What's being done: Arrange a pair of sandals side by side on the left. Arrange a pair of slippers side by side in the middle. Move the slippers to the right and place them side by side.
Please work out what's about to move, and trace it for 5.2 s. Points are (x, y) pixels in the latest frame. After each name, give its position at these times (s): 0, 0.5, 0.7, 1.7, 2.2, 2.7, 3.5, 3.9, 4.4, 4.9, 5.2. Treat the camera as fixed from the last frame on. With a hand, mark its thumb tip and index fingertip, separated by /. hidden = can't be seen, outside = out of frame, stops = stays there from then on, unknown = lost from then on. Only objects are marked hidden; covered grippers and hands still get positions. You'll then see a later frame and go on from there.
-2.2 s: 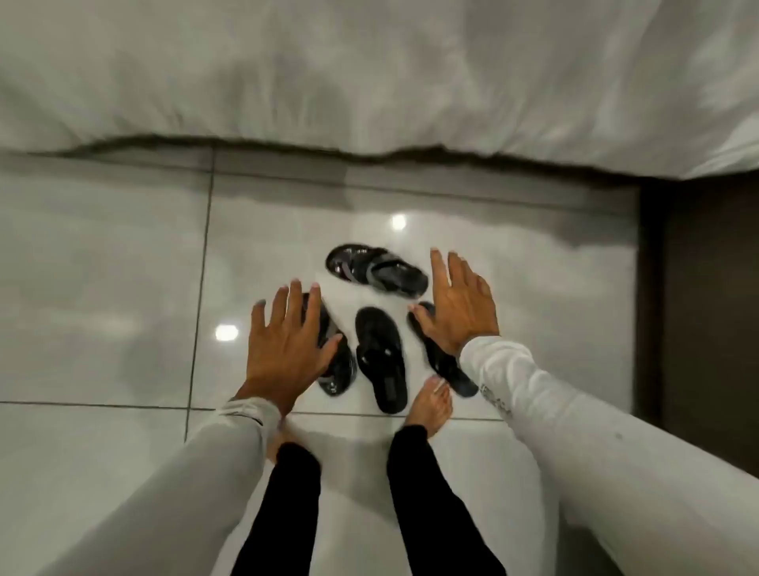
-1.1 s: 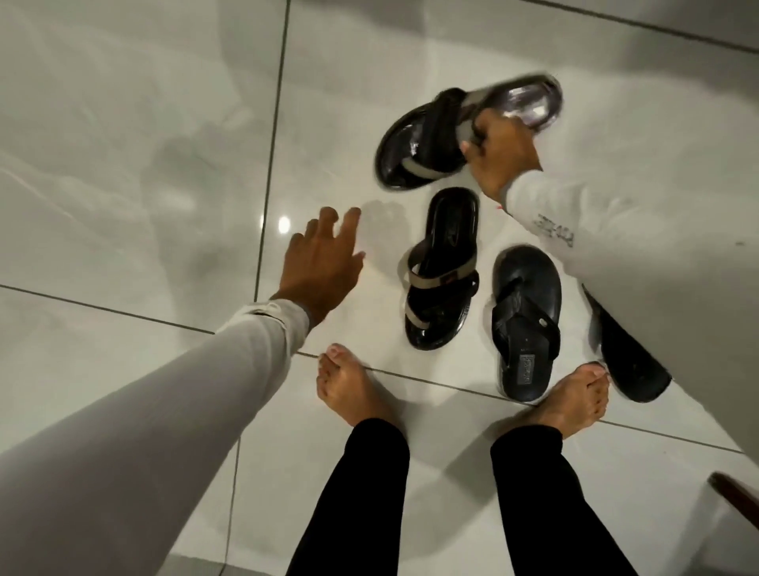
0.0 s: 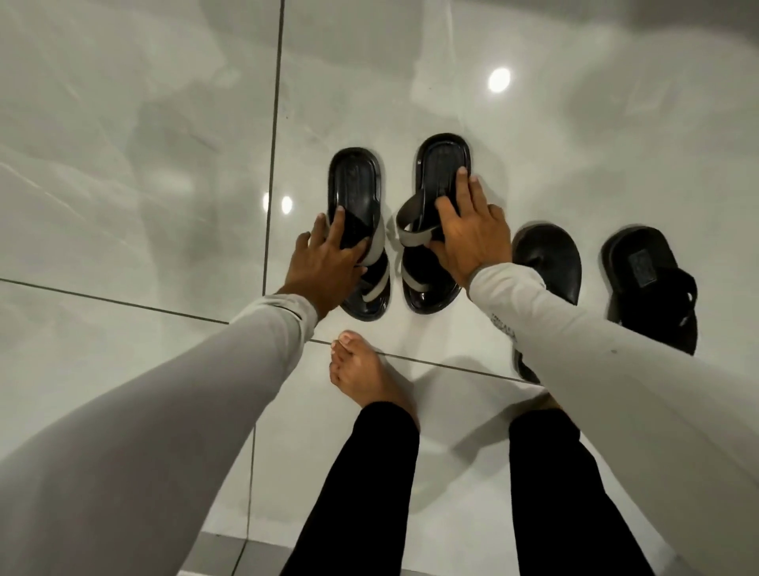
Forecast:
black sandal with grey straps: (434, 223) (424, 235) stops
black flip-flop slipper: (549, 279) (549, 279) (549, 279) (524, 263) (567, 221) (581, 248) (521, 241) (517, 236) (523, 237) (673, 193) outside
black flip-flop slipper: (652, 295) (652, 295) (652, 295) (640, 290) (679, 292) (634, 282) (663, 266) (585, 242) (581, 242) (729, 200) outside
left hand: (363, 268)/(367, 230) (385, 264)/(373, 220) (466, 289)/(461, 259) (523, 262)/(518, 230) (574, 254)/(532, 246) (578, 277)/(555, 265) (540, 301)/(543, 273) (522, 294)/(535, 266) (556, 273)/(561, 222) (741, 212)/(749, 156) outside
right hand: (433, 239)/(445, 206) (484, 294)/(486, 241) (602, 314)/(602, 274) (653, 323)/(699, 325) (723, 338)/(750, 329) (689, 292)/(679, 264) (674, 297)/(686, 308) (603, 293)/(620, 290) (607, 313)/(611, 250) outside outside

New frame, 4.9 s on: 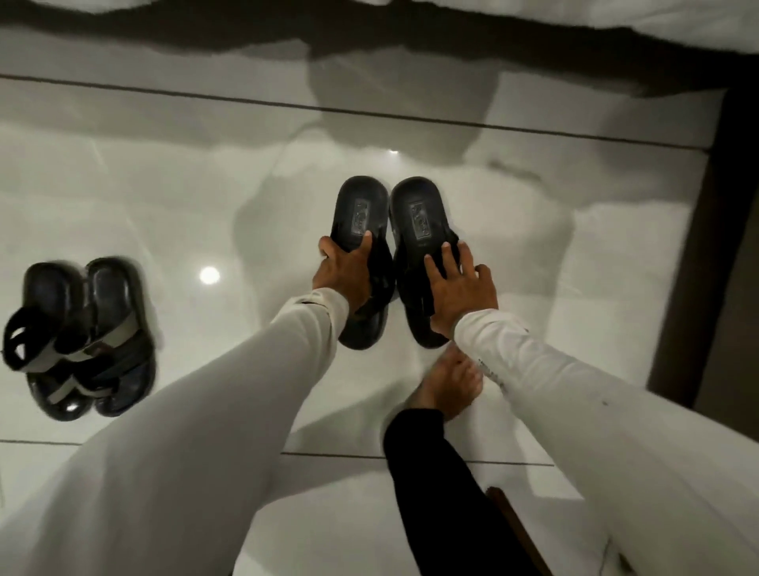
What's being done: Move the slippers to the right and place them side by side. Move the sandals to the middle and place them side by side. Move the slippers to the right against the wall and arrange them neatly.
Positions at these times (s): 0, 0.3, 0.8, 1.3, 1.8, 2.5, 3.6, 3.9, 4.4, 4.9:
black sandal with grey straps: (51, 340) (51, 340) (51, 340) (51, 340) (61, 331) (67, 219) (72, 211) stops
black sandal with grey straps: (119, 335) (119, 335) (119, 335) (119, 335) (104, 335) (125, 220) (131, 202) stops
black flip-flop slipper: (362, 261) (440, 229) (450, 229) stops
black flip-flop slipper: (425, 259) (501, 239) (519, 237) (519, 248) (519, 248) (519, 248) (519, 248) (519, 248) (514, 237) (519, 235)
left hand: (361, 282)/(365, 233) (445, 236)/(455, 199) (333, 314)/(326, 260) (64, 392)/(40, 331) (34, 336)/(17, 324) (16, 211)/(35, 206) (97, 287)/(93, 225) (296, 309)/(287, 252) (457, 274)/(444, 219) (476, 273)/(455, 223)
right hand: (430, 317)/(431, 252) (508, 289)/(514, 222) (441, 324)/(444, 248) (182, 384)/(180, 308) (60, 370)/(120, 302) (80, 247)/(128, 190) (216, 317)/(249, 219) (419, 349)/(462, 275) (496, 293)/(533, 244) (493, 258)/(540, 239)

